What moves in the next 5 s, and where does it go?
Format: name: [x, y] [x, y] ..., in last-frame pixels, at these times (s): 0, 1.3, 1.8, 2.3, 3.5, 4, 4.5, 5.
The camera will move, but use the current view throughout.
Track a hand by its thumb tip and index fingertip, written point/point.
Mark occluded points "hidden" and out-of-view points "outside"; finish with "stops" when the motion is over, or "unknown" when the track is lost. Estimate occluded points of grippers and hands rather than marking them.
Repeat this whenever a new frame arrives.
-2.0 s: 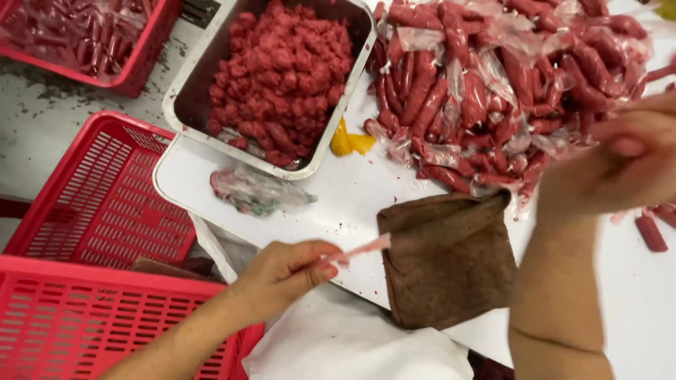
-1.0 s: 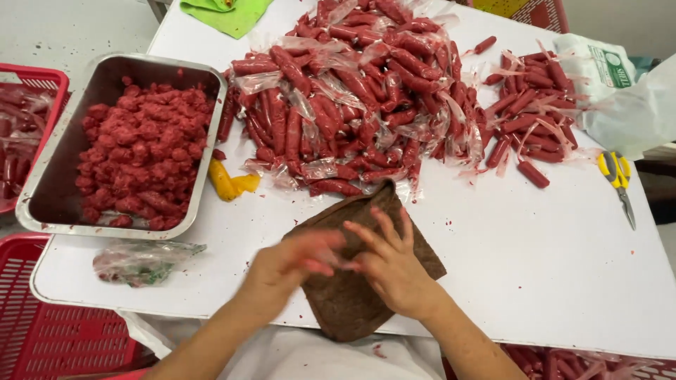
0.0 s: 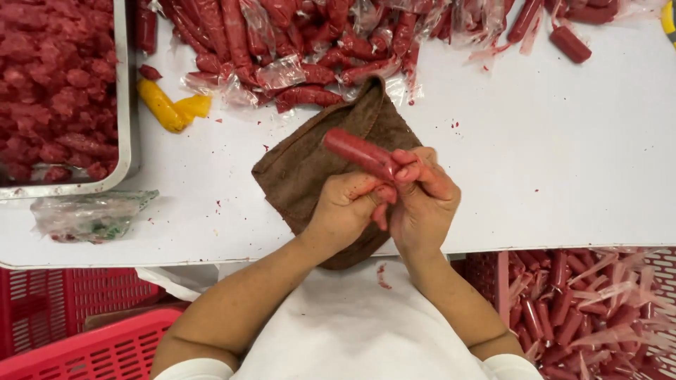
red sausage in plastic casing: [360, 154] [370, 192] [369, 193] [387, 200] hidden hidden hidden hidden
red sausage in plastic casing: [309, 97] [309, 97] [309, 97] [309, 97] [350, 186] [335, 185] [349, 223] [375, 182]
left hand: [392, 188]/[394, 200] [371, 194]/[368, 168] [358, 205]/[360, 164] [374, 139]/[369, 145] [353, 216]/[356, 181] [331, 181]/[342, 156] [350, 203]/[351, 146] [377, 206]/[371, 186]
right hand: [404, 172]/[399, 181] [367, 186]/[400, 169] [354, 187]/[350, 176] [376, 176]/[368, 188] [402, 174]/[360, 143] [328, 255]/[310, 248] [398, 134]/[385, 158] [459, 150]/[475, 113]

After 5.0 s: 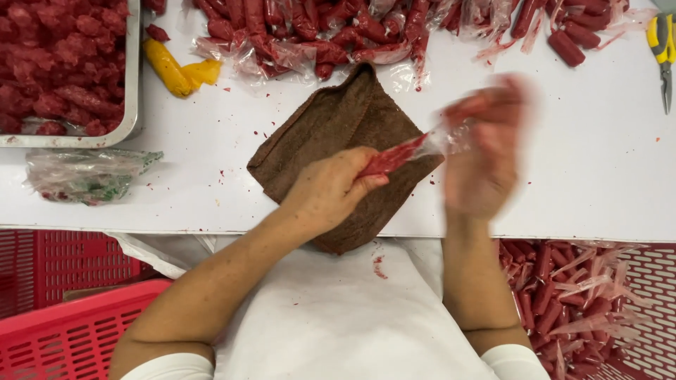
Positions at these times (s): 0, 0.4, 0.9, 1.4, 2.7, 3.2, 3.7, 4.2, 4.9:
red sausage in plastic casing: [382, 163] [362, 186] [341, 186] [275, 167] [344, 174] [368, 216] [369, 197] [371, 174] [475, 98]
left hand: [387, 182]/[380, 164] [376, 196]/[351, 203] [354, 199]/[348, 169] [272, 185]/[266, 127] [337, 227]/[342, 233] [385, 217]/[383, 220] [384, 204]/[371, 198] [376, 210]/[369, 176] [427, 46]/[442, 34]
right hand: [474, 125]/[493, 88] [403, 185]/[379, 173] [352, 169]/[346, 176] [279, 151]/[277, 148] [339, 216]/[333, 213] [403, 207]/[409, 203] [379, 199]/[378, 203] [370, 173]/[382, 164] [514, 57]/[506, 56]

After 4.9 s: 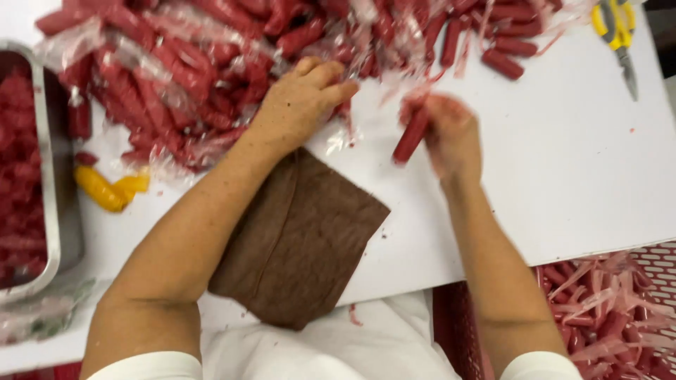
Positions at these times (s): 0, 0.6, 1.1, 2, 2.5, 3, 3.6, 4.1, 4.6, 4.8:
red sausage in plastic casing: hidden [352, 166] [301, 233] [231, 252] [122, 353] outside [135, 257] [281, 283] [302, 344] [305, 239]
left hand: [340, 105]/[352, 91] [364, 169]/[355, 167] [301, 255]/[301, 249] [265, 281]/[265, 224] [181, 363]/[180, 267] outside [117, 254]/[136, 256] [241, 278]/[284, 283] [296, 321]/[304, 318] [335, 260]/[337, 273]
right hand: [428, 98]/[424, 96] [367, 198]/[383, 129] [465, 163]/[459, 127] [227, 273]/[235, 265] [124, 353]/[139, 338] outside [160, 257]/[148, 269] [278, 281]/[275, 275] [323, 341]/[337, 335] [334, 244]/[334, 246]

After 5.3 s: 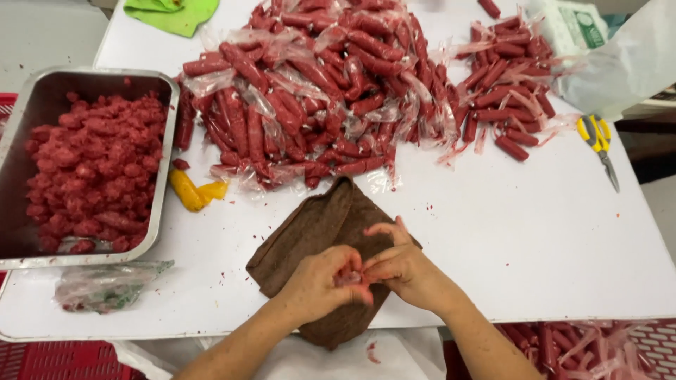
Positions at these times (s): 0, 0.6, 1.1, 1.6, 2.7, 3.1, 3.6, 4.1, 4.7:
red sausage in plastic casing: [351, 278] [356, 265] [366, 269] [469, 137] stops
red sausage in plastic casing: [359, 166] [359, 166] [359, 166] [366, 164] [330, 266] [318, 272] [269, 264] [136, 341] [273, 276]
left hand: [369, 291]/[363, 283] [366, 300]/[356, 286] [366, 247]/[378, 252] [369, 175]/[365, 158] [338, 275]/[334, 283] [336, 298]/[339, 252] [300, 289]/[297, 237] [148, 334]/[160, 330] [265, 270]/[284, 263]
right hand: [369, 276]/[360, 286] [367, 263]/[371, 258] [363, 261]/[356, 261] [502, 130]/[499, 123] [359, 265]/[347, 255] [333, 259]/[334, 253] [280, 257]/[273, 248] [65, 181]/[16, 160] [317, 253]/[321, 260]

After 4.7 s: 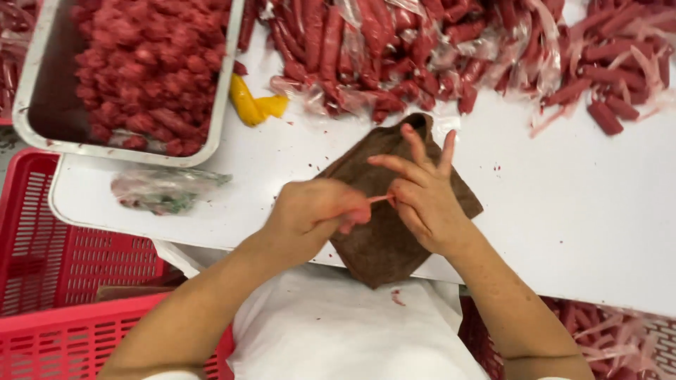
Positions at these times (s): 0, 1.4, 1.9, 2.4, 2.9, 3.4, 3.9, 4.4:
red sausage in plastic casing: [346, 211] [442, 214] [443, 227] [456, 212] [454, 203] [470, 229] [652, 85] hidden
left hand: [352, 205]/[370, 201] [421, 207]/[417, 206] [437, 249]/[433, 220] [447, 223]/[455, 200] [445, 208]/[444, 186] [468, 209]/[462, 210] [441, 86]/[444, 82] [430, 121]/[415, 105]
right hand: [390, 195]/[389, 202] [434, 222]/[431, 221] [436, 232]/[432, 224] [448, 208]/[442, 205] [438, 202]/[470, 194] [449, 227]/[426, 212] outside [438, 225]/[434, 180]

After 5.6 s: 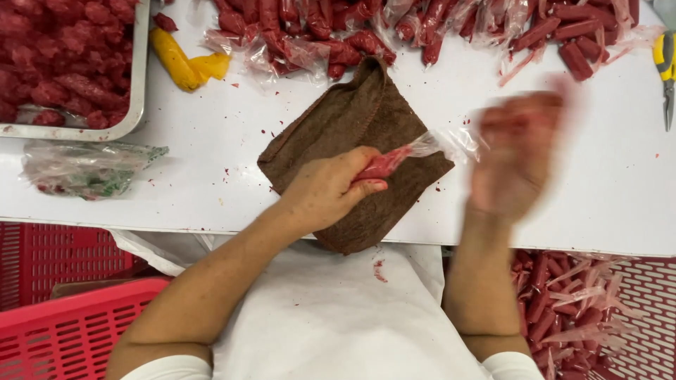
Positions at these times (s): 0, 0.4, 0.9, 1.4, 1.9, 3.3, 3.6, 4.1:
red sausage in plastic casing: [378, 167] [369, 188] [317, 179] [139, 216] [126, 131] [378, 141] [386, 172] [365, 173]
left hand: [389, 190]/[383, 162] [381, 201]/[357, 202] [328, 193]/[320, 186] [165, 207]/[174, 178] [125, 124]/[132, 104] [391, 177]/[400, 179] [386, 166]/[382, 160] [382, 216]/[369, 199]
right hand: [518, 129]/[544, 93] [402, 186]/[388, 177] [332, 158]/[336, 153] [163, 102]/[166, 94] [118, 122]/[129, 144] [407, 160]/[404, 167] [387, 178]/[386, 181] [371, 173]/[374, 165]

